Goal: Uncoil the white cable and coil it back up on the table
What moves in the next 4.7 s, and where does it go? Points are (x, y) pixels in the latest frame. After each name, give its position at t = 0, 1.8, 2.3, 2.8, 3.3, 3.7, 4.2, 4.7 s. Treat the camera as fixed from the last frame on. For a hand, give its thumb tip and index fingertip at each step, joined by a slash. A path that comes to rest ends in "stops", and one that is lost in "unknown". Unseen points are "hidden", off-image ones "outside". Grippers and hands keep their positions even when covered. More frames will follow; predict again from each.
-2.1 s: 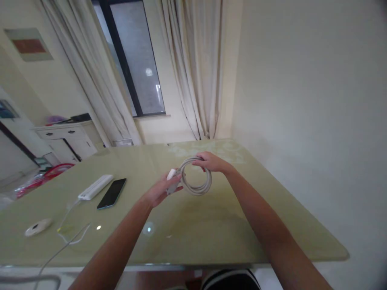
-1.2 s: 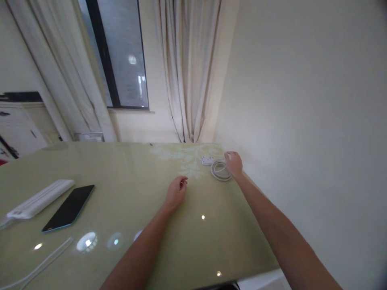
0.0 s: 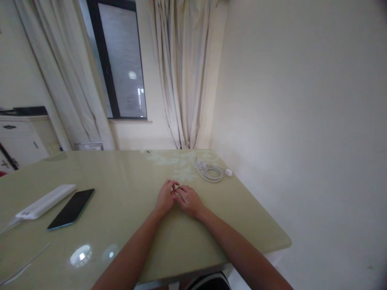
white extension cable with socket block and plug: (210, 172) (210, 175) (202, 160) (176, 177) (179, 195) (187, 179) (183, 187) (193, 178)
left hand: (171, 192)/(179, 186) (170, 196)/(178, 190) (167, 193)/(173, 185) (174, 182)/(165, 171) (168, 176)/(168, 174) (115, 148)/(116, 148) (90, 164)/(94, 162) (154, 211)/(167, 195)
right hand: (173, 197)/(173, 194) (216, 177)/(218, 175) (205, 152)/(206, 155) (184, 156)/(187, 164) (190, 178)/(193, 184) (207, 169)/(206, 170) (221, 167)/(219, 166) (225, 169)/(224, 170)

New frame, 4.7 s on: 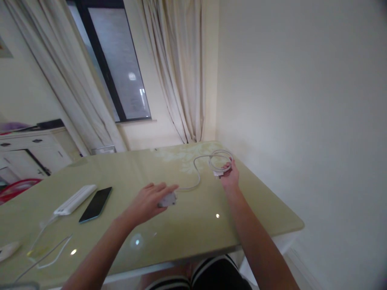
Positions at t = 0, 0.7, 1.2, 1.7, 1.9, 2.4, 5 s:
white extension cable with socket block and plug: (199, 170) (188, 175) (183, 173) (185, 171) (188, 170) (183, 170) (191, 173)
left hand: (165, 203)/(175, 187) (173, 187)/(179, 176) (170, 171)/(172, 173) (161, 171)/(163, 173) (162, 171)/(164, 172) (167, 174)/(166, 172) (202, 195)/(208, 192)
right hand: (231, 158)/(230, 159) (203, 164)/(202, 165) (207, 165)/(206, 164) (233, 161)/(230, 162) (241, 160)/(235, 162) (220, 159)/(215, 164) (200, 172)/(197, 173)

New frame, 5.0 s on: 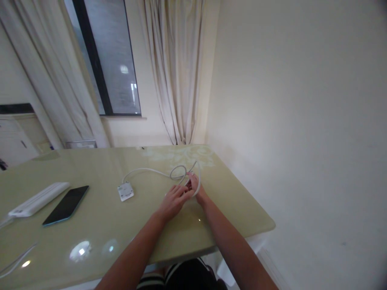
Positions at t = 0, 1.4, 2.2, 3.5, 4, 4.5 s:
white extension cable with socket block and plug: (178, 174) (180, 177) (185, 175) (185, 176) (168, 173) (169, 172)
left hand: (188, 197)/(194, 193) (181, 192)/(178, 180) (165, 189)/(169, 186) (164, 165)/(160, 158) (95, 140)/(88, 145) (100, 177)/(102, 170)
right hand: (187, 173)/(184, 175) (196, 172)/(194, 172) (222, 172)/(213, 168) (208, 168)/(205, 172) (217, 168)/(216, 171) unknown

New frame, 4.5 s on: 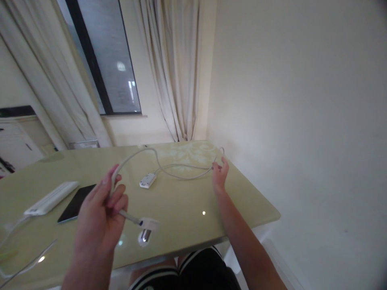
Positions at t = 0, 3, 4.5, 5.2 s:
white extension cable with socket block and plug: (175, 168) (185, 136) (181, 151) (185, 151)
left hand: (111, 175)/(111, 168) (65, 104)/(76, 96) (134, 203)/(131, 204) (147, 178)/(149, 174)

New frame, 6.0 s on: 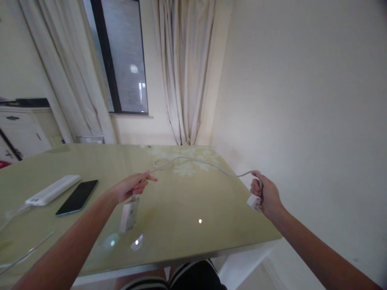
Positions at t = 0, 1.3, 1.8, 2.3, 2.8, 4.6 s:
white extension cable with socket block and plug: (184, 158) (204, 191) (216, 216) (195, 157) (206, 159) (206, 164)
left hand: (151, 173)/(153, 179) (117, 148)/(112, 149) (109, 132)/(110, 128) unknown

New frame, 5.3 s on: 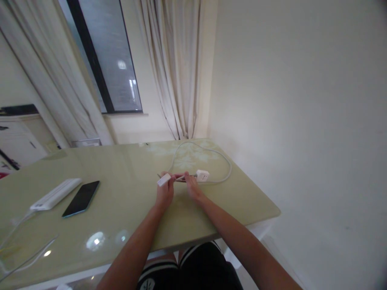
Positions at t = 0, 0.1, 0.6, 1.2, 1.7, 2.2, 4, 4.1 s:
white extension cable with socket block and plug: (203, 155) (203, 156) (203, 157) (200, 157) (194, 157) (194, 155) (186, 158) (181, 161)
left hand: (173, 176)/(176, 180) (179, 181)/(179, 183) (186, 189)/(185, 180) (186, 192)/(188, 177) (163, 172)/(170, 174) (158, 170)/(171, 175) (167, 161)/(165, 161) (175, 162)/(175, 161)
right hand: (186, 170)/(174, 178) (188, 168)/(177, 177) (190, 169)/(188, 189) (183, 176)/(181, 189) (188, 176)/(182, 173) (177, 181)/(173, 183) (213, 149)/(215, 149) (202, 157)/(206, 160)

